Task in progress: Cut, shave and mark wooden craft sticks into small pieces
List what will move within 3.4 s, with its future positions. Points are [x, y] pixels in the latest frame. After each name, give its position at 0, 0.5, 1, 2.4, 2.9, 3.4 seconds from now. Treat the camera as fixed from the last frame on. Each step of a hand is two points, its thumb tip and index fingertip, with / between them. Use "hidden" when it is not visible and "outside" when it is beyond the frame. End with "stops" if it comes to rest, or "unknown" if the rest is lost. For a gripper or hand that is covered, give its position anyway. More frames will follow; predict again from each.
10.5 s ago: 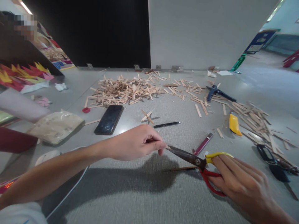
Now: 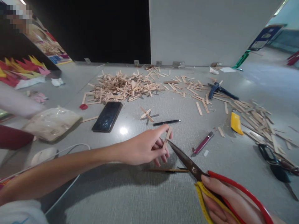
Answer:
wooden craft stick: [166, 139] [166, 136] [167, 138] [169, 144] [174, 139] [172, 128]
left hand: [170, 152]/[168, 144] [173, 154]/[172, 140] [171, 154]/[172, 142] [171, 157]/[177, 153] [170, 141]/[174, 139] [166, 129]/[170, 127]
right hand: [194, 173]/[217, 212] [200, 173]/[208, 208] [197, 174]/[207, 208] unknown

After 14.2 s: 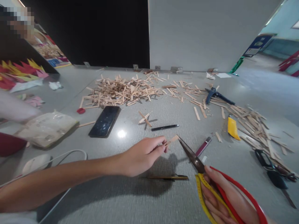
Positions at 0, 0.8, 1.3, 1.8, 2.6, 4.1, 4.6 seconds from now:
scissors with red and yellow handles: [201, 169] [202, 178] [204, 178] [206, 177] [204, 177] hidden hidden
wooden craft stick: [171, 141] [169, 135] [173, 139] [175, 139] [174, 139] [171, 142] [172, 143]
left hand: [166, 146]/[162, 156] [165, 145]/[164, 154] [168, 149]/[168, 159] [166, 148]/[166, 157] [168, 144]/[168, 155] [170, 155]/[172, 149] [173, 157]/[172, 148]
right hand: [195, 160]/[209, 205] [209, 181]/[204, 207] unknown

